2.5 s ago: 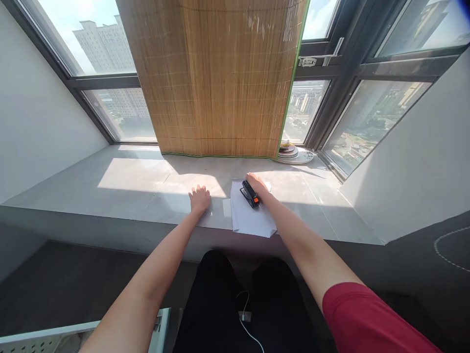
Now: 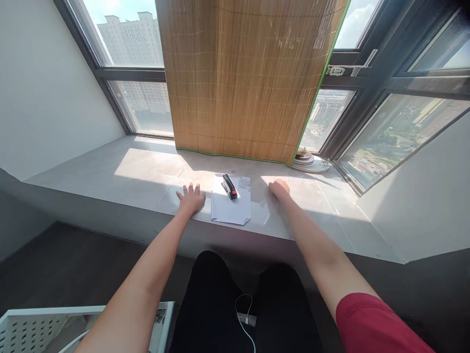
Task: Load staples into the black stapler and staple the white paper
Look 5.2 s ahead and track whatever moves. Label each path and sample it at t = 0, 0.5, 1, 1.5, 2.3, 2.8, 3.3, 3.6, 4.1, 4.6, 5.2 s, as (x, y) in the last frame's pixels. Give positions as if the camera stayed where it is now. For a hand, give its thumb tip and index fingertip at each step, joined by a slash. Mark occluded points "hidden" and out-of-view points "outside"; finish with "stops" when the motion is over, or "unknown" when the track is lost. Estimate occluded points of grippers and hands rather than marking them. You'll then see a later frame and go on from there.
black stapler: (229, 186) (237, 183) (252, 186) (258, 191) (261, 191) (261, 191) (261, 191) (260, 190) (250, 186) (254, 182) (257, 192)
strip of silver staples: hidden hidden hidden hidden hidden hidden hidden hidden hidden (233, 193) (247, 183)
left hand: (202, 190)/(197, 183) (203, 190)/(197, 183) (202, 191)/(197, 184) (201, 190)/(197, 184) (246, 199)/(244, 189) (228, 182)/(233, 182) (229, 181)/(233, 183) (222, 180)/(230, 176) (223, 183)/(232, 177) (221, 184)/(231, 177) (232, 172)/(247, 168)
right hand: (258, 178)/(261, 186) (238, 191)/(240, 187) (252, 190)/(255, 188) (260, 195)/(257, 191) (268, 183)/(263, 184) (271, 181)/(273, 190) (270, 182)/(271, 189) (261, 194)/(257, 188) (255, 191)/(248, 189) (259, 186)/(253, 183) (257, 189)/(256, 184)

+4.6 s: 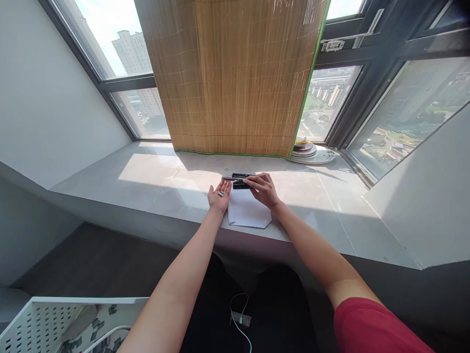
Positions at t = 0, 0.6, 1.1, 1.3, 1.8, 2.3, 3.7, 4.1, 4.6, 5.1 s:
black stapler: (243, 181) (247, 191) (245, 191) (245, 191) (245, 191) (245, 191) (245, 188) (246, 187) (246, 188) (250, 184)
strip of silver staples: (220, 194) (230, 184) (262, 174) (275, 171) (283, 175) (276, 174) (282, 174) stops
strip of silver staples: (226, 170) (226, 170) (226, 170) (225, 171) (222, 176) (219, 180) (230, 188) (229, 186) hidden hidden
left hand: (212, 185)/(223, 177) (219, 173)/(234, 167) (258, 161)/(266, 168) (237, 160)/(240, 159) (223, 174)/(229, 171) (219, 181)/(221, 182) (231, 189)/(234, 189) stops
right hand: (248, 186)/(242, 182) (245, 189)/(245, 183) (256, 180)/(255, 182) (274, 171)/(274, 173) (285, 178)/(281, 179) (275, 174)/(272, 175) (246, 192)/(242, 182) (247, 191)/(241, 183) (247, 191)/(242, 183) (251, 187)/(247, 180)

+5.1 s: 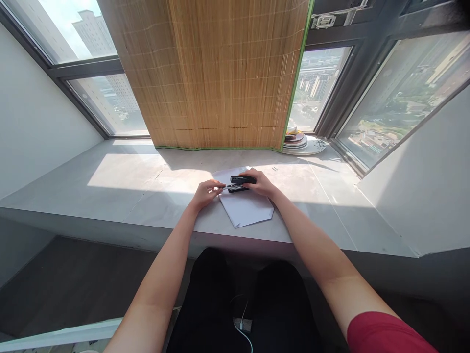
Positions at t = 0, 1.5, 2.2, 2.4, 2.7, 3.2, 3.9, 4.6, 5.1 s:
black stapler: (242, 182) (269, 168) (279, 180) (278, 179) (276, 180) (276, 182) (275, 183) (285, 182) (285, 181)
left hand: (223, 190)/(226, 187) (239, 168)/(240, 170) (246, 169)/(247, 170) (257, 182)/(258, 179) (261, 197)/(266, 190) (261, 196)/(264, 188) (263, 198)/(273, 193) stops
right hand: (243, 185)/(238, 178) (267, 168)/(267, 165) (275, 182)/(273, 181) (272, 176)/(275, 181) (268, 166)/(281, 178) (268, 166)/(278, 179) (269, 169)/(273, 181) (266, 177)/(271, 183) (276, 181)/(288, 182)

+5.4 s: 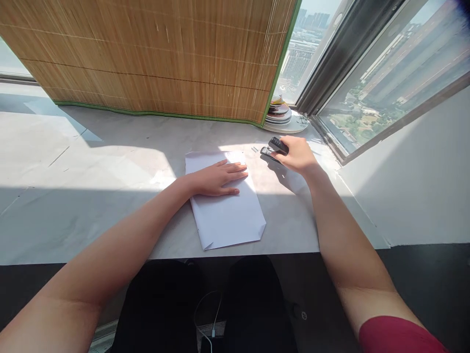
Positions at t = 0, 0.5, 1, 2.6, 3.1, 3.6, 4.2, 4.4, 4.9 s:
black stapler: (275, 149) (225, 177) (268, 186) (184, 180) (238, 180) (236, 180) (230, 173) (234, 171) (234, 171)
white paper: (225, 200) (225, 200) (225, 200) (164, 202) (233, 195) stops
left hand: (241, 194)/(252, 179) (184, 115)/(178, 145) (182, 121)/(172, 146) (53, 111)/(92, 137) (196, 130)/(184, 146) (216, 158)/(217, 154) stops
right hand: (270, 152)/(280, 153) (224, 183)/(227, 181) (271, 148)/(274, 160) (182, 165)/(173, 161) (235, 173)/(224, 166) (234, 185)/(230, 160) (235, 173)/(218, 160) (246, 158)/(233, 158) (253, 161)/(261, 173)

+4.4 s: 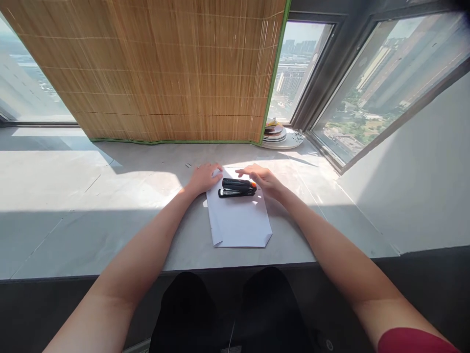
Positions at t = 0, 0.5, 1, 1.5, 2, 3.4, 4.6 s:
black stapler: (238, 187) (238, 187) (238, 187) (238, 188) (237, 172) (238, 196) (238, 196)
strip of silver staples: hidden hidden hidden hidden (218, 168) (229, 170) (280, 164)
left hand: (221, 175)/(222, 173) (221, 175)/(221, 173) (221, 175)/(221, 173) (218, 169)/(221, 171) (205, 153)/(227, 158) (231, 170)/(229, 169) (209, 146)/(215, 162)
right hand: (248, 176)/(237, 176) (255, 178)/(263, 188) (251, 178)/(264, 188) (238, 195)/(235, 187) (242, 177)/(233, 175) (238, 183)/(229, 176) (276, 170)/(277, 162)

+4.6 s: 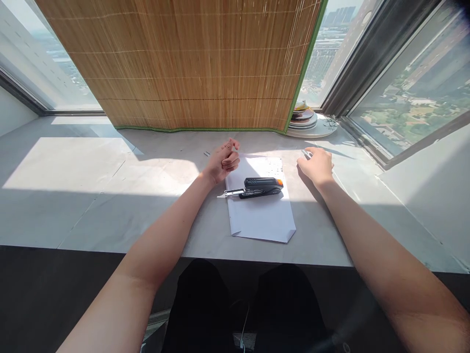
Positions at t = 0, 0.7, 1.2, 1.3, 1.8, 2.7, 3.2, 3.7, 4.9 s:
black stapler: (261, 187) (261, 187) (261, 187) (261, 187) (258, 187) (269, 167) (270, 166) (273, 165) (300, 158)
strip of silver staples: (206, 154) (207, 155) (207, 155) (210, 151) (221, 156) (247, 167) (248, 164) hidden hidden
left hand: (230, 131)/(235, 148) (220, 139)/(222, 142) (208, 155)/(212, 154) (213, 150)/(216, 150) (240, 149)/(242, 152) (253, 170)/(253, 168) (254, 168)/(252, 166) (255, 171)/(253, 171) (239, 159)/(238, 159)
right hand: (301, 160)/(302, 152) (296, 147)/(291, 149) (297, 145)/(293, 149) (301, 143)/(296, 147) (256, 191)/(246, 179) (265, 172)/(259, 161) (268, 170)/(261, 160) (271, 169)/(266, 158) (298, 158)/(297, 149)

